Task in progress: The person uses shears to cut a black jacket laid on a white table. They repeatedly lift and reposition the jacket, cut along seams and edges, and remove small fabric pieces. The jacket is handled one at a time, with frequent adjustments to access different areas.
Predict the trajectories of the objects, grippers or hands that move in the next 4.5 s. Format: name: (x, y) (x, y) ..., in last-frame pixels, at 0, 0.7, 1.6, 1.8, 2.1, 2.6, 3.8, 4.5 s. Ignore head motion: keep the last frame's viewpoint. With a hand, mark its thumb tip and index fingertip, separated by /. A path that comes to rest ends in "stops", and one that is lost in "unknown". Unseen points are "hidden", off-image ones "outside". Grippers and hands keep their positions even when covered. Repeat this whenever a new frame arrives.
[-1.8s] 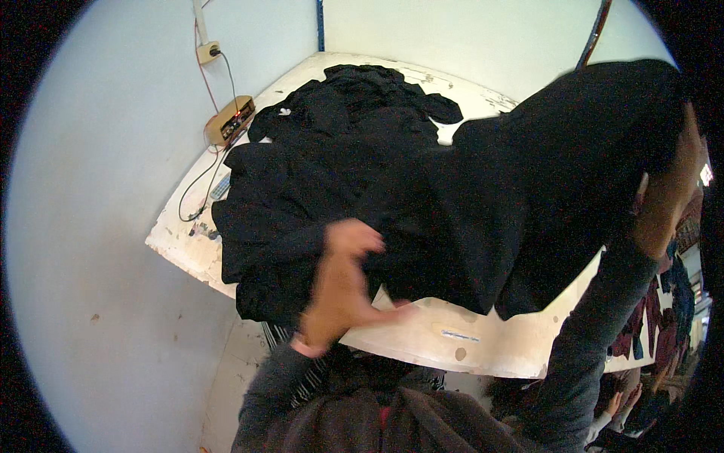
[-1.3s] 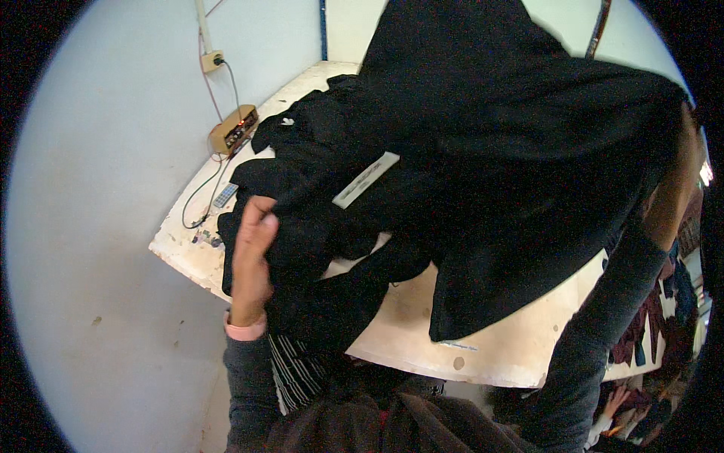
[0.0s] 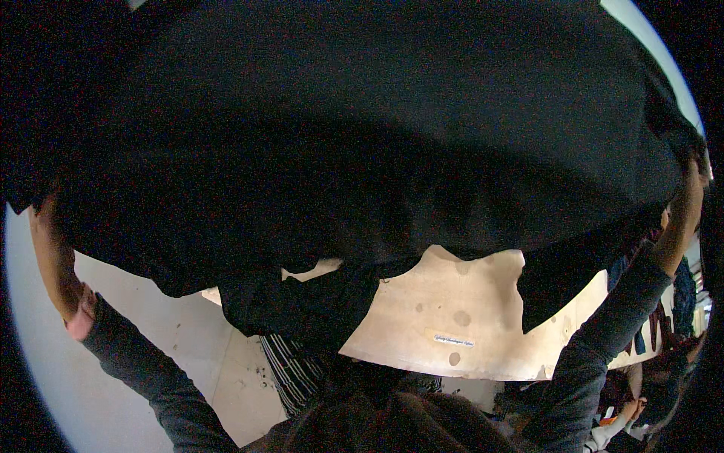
black jacket with white label: (373, 147) (382, 259) (375, 261) (382, 263) (386, 262) (388, 257) (341, 280) (352, 256)
small thread shears: (625, 172) (506, 218) (453, 296) (454, 296) (459, 298) hidden hidden (328, 317)
left hand: (92, 199)/(90, 187) (291, 230)/(291, 209) (410, 292)/(404, 280) (364, 257)/(365, 256) (337, 226)/(337, 225) (397, 319)/(383, 244) (254, 298)/(241, 281) (302, 317)/(283, 300)
right hand: (683, 148)/(680, 139) (494, 219)/(493, 202) (430, 320)/(469, 254) (430, 320)/(468, 255) (435, 305)/(465, 259) (519, 240)/(517, 243) (458, 230)/(461, 202) (338, 312)/(313, 293)

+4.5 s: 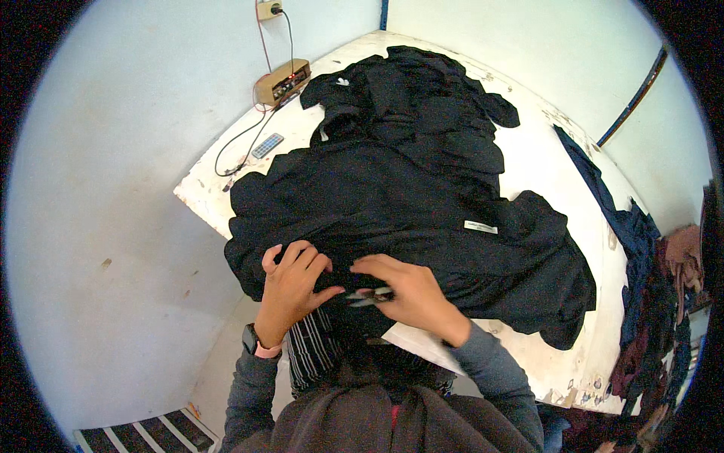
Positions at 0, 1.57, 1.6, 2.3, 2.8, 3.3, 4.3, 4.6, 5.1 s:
black jacket with white label: (407, 238) (410, 245) (410, 247) (410, 244) (410, 244) (408, 246) (415, 248) stops
small thread shears: (371, 296) (403, 281) (401, 281) (419, 277) (396, 288) (392, 306) (404, 326) (405, 320) (407, 312)
left hand: (340, 290)/(325, 269) (365, 292)/(370, 251) (367, 294)/(373, 254) (363, 284)/(357, 236) (356, 274)/(358, 233) (325, 291)/(323, 247) (358, 287)/(359, 284) (367, 294)/(355, 265) (387, 318)/(371, 263)
right hand: (382, 292)/(361, 268) (384, 290)/(405, 277) (381, 291)/(402, 279) (395, 287)/(402, 277) (395, 298)/(403, 276) (395, 304)/(393, 292) (383, 319)/(392, 293) (396, 333)/(382, 324) (411, 328)/(418, 306)

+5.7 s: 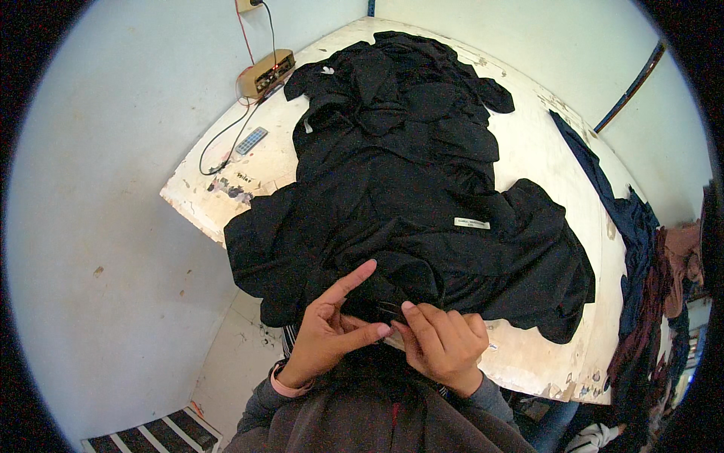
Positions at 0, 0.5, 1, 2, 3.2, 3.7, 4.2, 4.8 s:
black jacket with white label: (407, 249) (407, 252) (403, 256) (370, 242) (368, 254) (371, 235) (413, 116) (405, 201)
small thread shears: (395, 311) (393, 357) (411, 284) (408, 238) (415, 223) (475, 125) (669, 120) (457, 324)
left hand: (384, 330)/(367, 265) (308, 373)/(322, 322) (322, 232)/(315, 219) (366, 264)/(337, 209) (358, 257)/(350, 215) (293, 272)/(299, 248) (99, 135)/(105, 125) (409, 294)/(426, 296)
right hand: (402, 322)/(408, 302) (401, 361)/(387, 339) (397, 278)/(399, 244) (379, 245)/(374, 192) (395, 238)/(398, 213) (443, 127)/(450, 115) (646, 100)/(652, 97) (471, 307)/(464, 297)

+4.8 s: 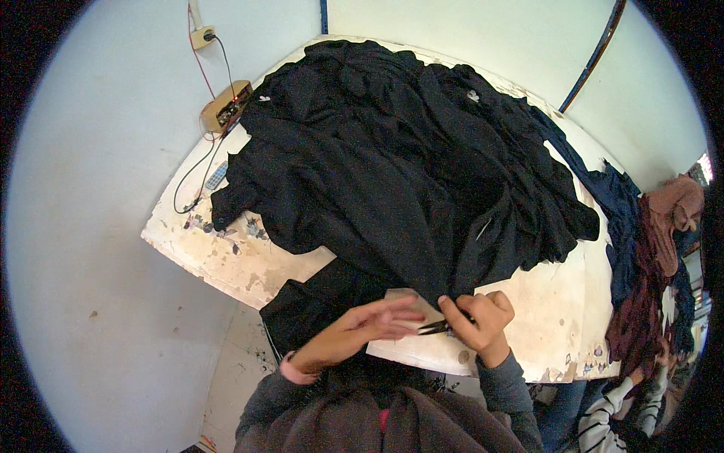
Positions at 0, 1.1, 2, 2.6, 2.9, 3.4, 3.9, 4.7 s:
black jacket with white label: (368, 215) (370, 223) (367, 233) (365, 232) (362, 233) (360, 235) (370, 231) (387, 217)
small thread shears: (437, 327) (403, 294) (390, 347) (416, 382) (495, 368) (432, 322) (418, 343) (574, 257)
left hand: (383, 304)/(402, 304) (350, 275)/(362, 283) (310, 266)/(336, 255) (306, 261)/(335, 242) (301, 261)/(322, 238) (296, 261)/(322, 238) (311, 245)/(336, 227) (174, 215)/(176, 209)
right hand: (449, 308)/(439, 300) (403, 308)/(410, 290) (406, 337)/(397, 335) (394, 366)/(392, 360) (449, 356)/(450, 350) (422, 327)/(443, 319) (431, 325)/(423, 314) (575, 254)/(576, 240)

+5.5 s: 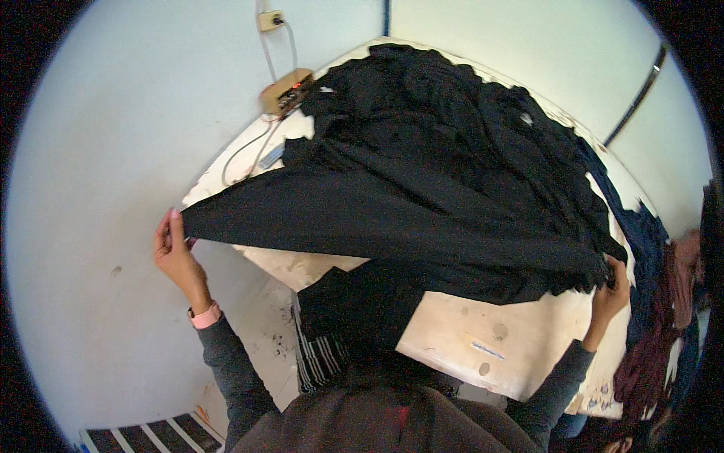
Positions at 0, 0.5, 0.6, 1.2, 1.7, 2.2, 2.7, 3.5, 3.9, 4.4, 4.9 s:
black jacket with white label: (396, 226) (408, 220) (422, 219) (411, 220) (405, 220) (404, 228) (393, 231) (400, 220) (374, 199) (387, 213) (385, 224)
small thread shears: (606, 275) (655, 226) (657, 181) (390, 259) (392, 258) (451, 164) (442, 201) (412, 235) (438, 232) (492, 222) (624, 196)
left hand: (172, 214)/(168, 209) (208, 239)/(205, 229) (221, 244)/(221, 236) (344, 280)/(341, 264) (372, 301)/(365, 286) (371, 312)/(364, 291) (359, 244)/(358, 233) (359, 247)/(375, 221) (203, 203)/(218, 178) (209, 245)/(223, 229) (130, 289)/(130, 265)
right hand: (602, 272)/(605, 255) (640, 221)/(645, 208) (639, 176)/(646, 167) (382, 267)/(388, 250) (376, 259)/(381, 250) (425, 164)/(426, 167) (431, 210)/(441, 190) (418, 250)/(421, 230) (409, 252)/(432, 209) (470, 221)/(491, 190) (602, 183)/(605, 178)

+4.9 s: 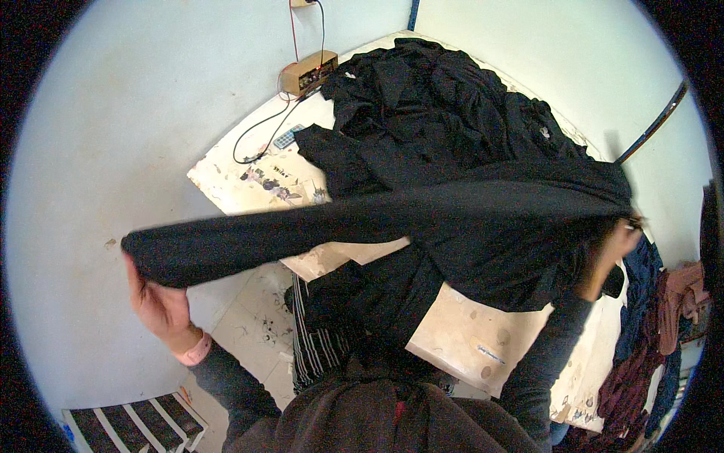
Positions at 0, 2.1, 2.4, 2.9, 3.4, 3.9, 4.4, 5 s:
black jacket with white label: (424, 221) (406, 203) (412, 198) (409, 219) (428, 226) (437, 234) (439, 245) (431, 255)
small thread shears: (635, 223) (483, 297) (567, 287) (561, 214) (564, 254) (448, 339) (446, 378) (452, 362)
left hand: (127, 265)/(130, 239) (163, 173)/(169, 163) (137, 188)/(138, 179) (168, 173)/(166, 174) (184, 176)/(196, 174) (422, 306)/(442, 284) (430, 344)/(448, 342) (422, 358)/(434, 352)
right hand: (616, 207)/(619, 203) (479, 299)/(490, 264) (555, 287)/(559, 276) (550, 210)/(553, 207) (547, 244)/(552, 235) (460, 326)/(456, 315) (443, 370)/(449, 351) (449, 368)/(462, 348)

